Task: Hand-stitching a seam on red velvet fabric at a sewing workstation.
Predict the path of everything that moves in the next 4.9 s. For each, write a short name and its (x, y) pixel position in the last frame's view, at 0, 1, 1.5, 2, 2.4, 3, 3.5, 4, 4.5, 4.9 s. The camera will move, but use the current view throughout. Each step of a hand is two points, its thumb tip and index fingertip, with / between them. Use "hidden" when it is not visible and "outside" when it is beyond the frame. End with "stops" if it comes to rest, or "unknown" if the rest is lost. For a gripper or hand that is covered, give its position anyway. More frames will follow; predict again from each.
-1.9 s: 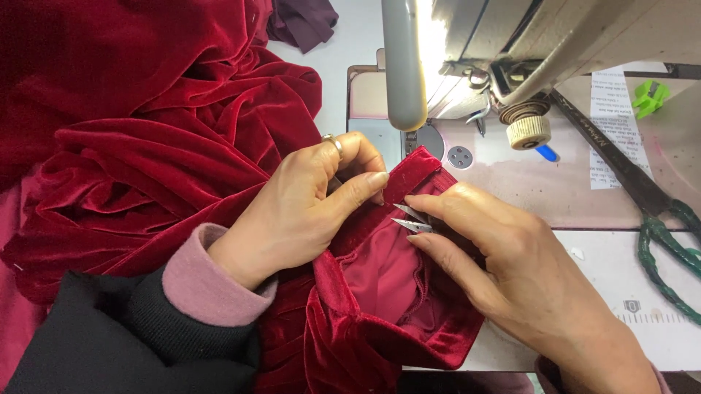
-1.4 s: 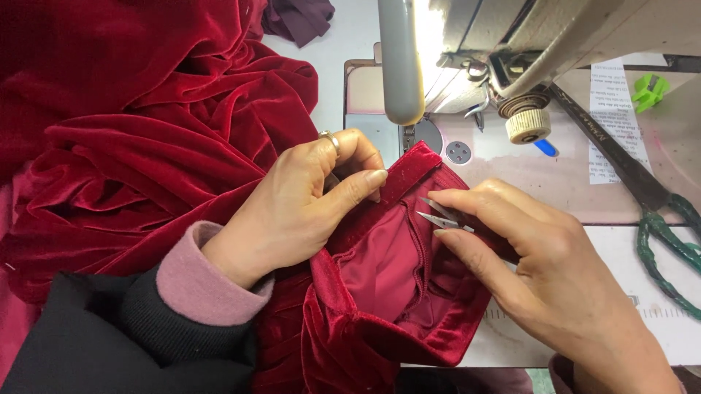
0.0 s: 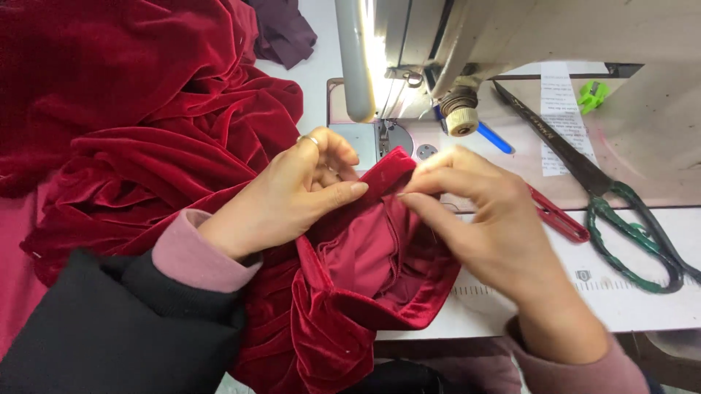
red velvet garment: (203, 175) (175, 164) (170, 167) (169, 164) (168, 162) (173, 161) (175, 159) (177, 158) (175, 157) (175, 142)
left hand: (362, 187)/(355, 168) (308, 177)/(326, 145) (309, 182)/(328, 160) (311, 180)/(331, 159) (311, 184)/(331, 158) (316, 184)/(333, 159) (317, 183)/(334, 157) (319, 184)/(331, 157) (319, 188)/(328, 158) (341, 172)/(326, 165)

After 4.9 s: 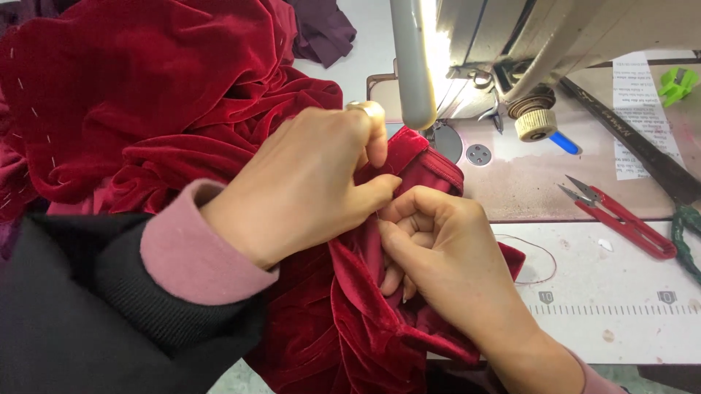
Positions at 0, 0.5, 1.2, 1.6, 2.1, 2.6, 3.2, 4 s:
red velvet garment: (214, 153) (219, 158) (220, 161) (221, 160) (220, 162) (219, 163) (220, 165) (213, 168)
left hand: (383, 180)/(367, 173) (352, 174)/(363, 170) (366, 180)/(353, 173) (377, 184)/(396, 179) (371, 194)/(393, 175) (370, 194)/(393, 174) (373, 196)/(396, 177) (379, 205)/(399, 184)
right hand: (379, 225)/(381, 238) (392, 241)/(390, 244) (380, 230)/(381, 241) (381, 234)/(385, 239) (379, 235)/(383, 244) (376, 236)/(379, 240) (379, 233)/(382, 234) (392, 212)/(392, 211)

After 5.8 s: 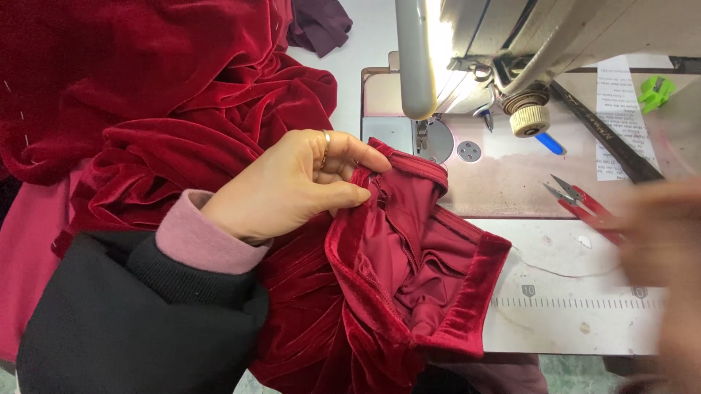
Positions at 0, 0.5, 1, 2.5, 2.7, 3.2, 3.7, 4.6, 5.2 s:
red velvet garment: (206, 159) (209, 158) (211, 159) (208, 159) (207, 160) (209, 159) (209, 158) (208, 160) (210, 180)
sewing needle with thread: hidden (379, 211) (384, 209) (380, 197) (381, 195) (385, 198) (382, 201) (390, 193) (378, 204)
left hand: (372, 194)/(393, 175) (369, 192)/(392, 171) (369, 193)/(393, 170) (370, 193)/(394, 172) (365, 194)/(394, 171) (367, 192)/(381, 146) (368, 198)/(396, 180) (371, 201)/(404, 169) (363, 273)/(387, 207)

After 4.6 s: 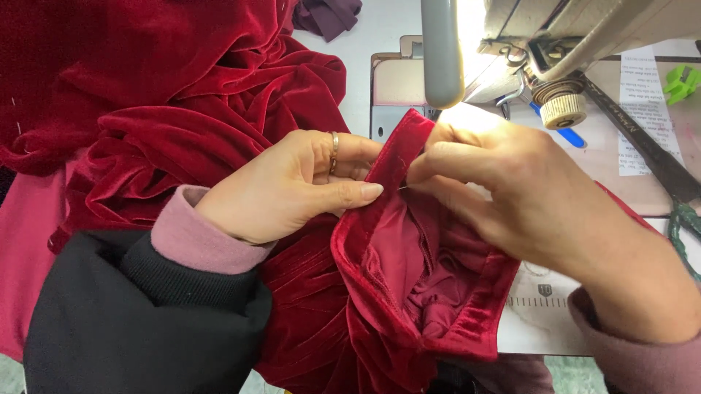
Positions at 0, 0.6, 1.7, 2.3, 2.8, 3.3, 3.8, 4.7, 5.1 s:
red velvet garment: (208, 151) (211, 173) (245, 159) (243, 159) (241, 160) (244, 160) (240, 156) stops
sewing needle with thread: (403, 187) (391, 200) hidden hidden hidden hidden (462, 187) (477, 169) (484, 160)
left hand: (383, 196)/(418, 162) (377, 275)/(402, 203) (423, 183)/(389, 214) (421, 190)/(376, 214) (423, 194)/(399, 214) (424, 199)/(410, 217) (415, 189)/(377, 200) (403, 175)/(391, 191) (405, 174)/(392, 193)
right hand: (420, 181)/(419, 186) (399, 195)/(399, 187) (450, 198)/(461, 208) (451, 191)/(466, 197) (451, 189)/(465, 195) (450, 189)/(467, 194) (484, 185)/(497, 196) (541, 181)/(546, 190) (505, 178)/(493, 172)

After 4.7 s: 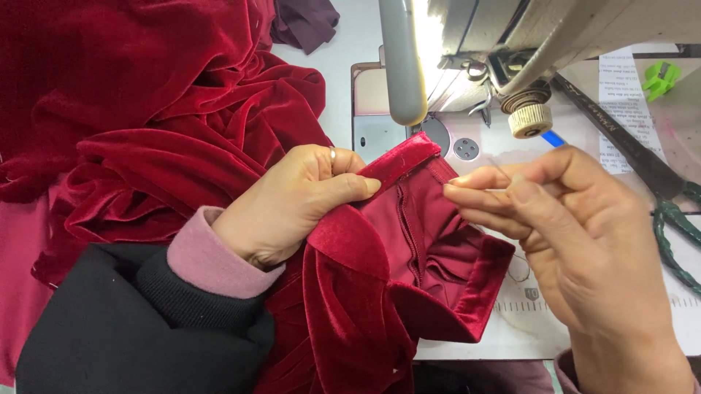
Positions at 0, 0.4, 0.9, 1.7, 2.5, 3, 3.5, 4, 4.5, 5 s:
sewing needle with thread: (447, 177) (453, 168) (456, 169) hidden (402, 207) (400, 213) (397, 198) stops
right hand: (509, 187)/(514, 195) (474, 184)/(464, 179) (439, 211)/(437, 224) (465, 238)/(449, 181) (414, 224)/(407, 226) (416, 231)/(409, 233) (420, 217)/(402, 204) (417, 215)/(398, 201) (416, 213)/(397, 202) (422, 211)/(401, 200)

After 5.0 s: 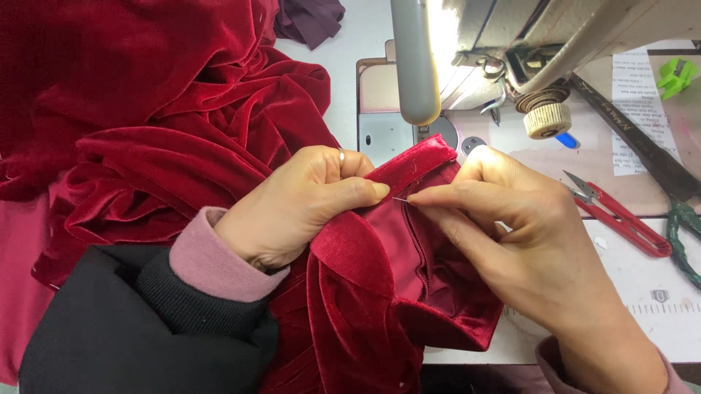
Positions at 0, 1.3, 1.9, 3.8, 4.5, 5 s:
red velvet garment: (212, 170) (208, 172) (199, 182) (159, 195) (169, 200) (172, 195)
sewing needle with thread: (401, 199) (403, 215) (417, 222) hidden (359, 229) (497, 198)
left hand: (387, 189)/(368, 207) (395, 206)/(382, 221) (397, 211)/(382, 227) (327, 207)/(317, 228) (350, 225)/(348, 237) (339, 224)/(332, 241)
right hand: (431, 212)/(409, 200) (414, 219)/(415, 219) (422, 231)/(425, 225) (632, 250)/(630, 216) (377, 234)/(377, 246) (491, 227)/(476, 217)

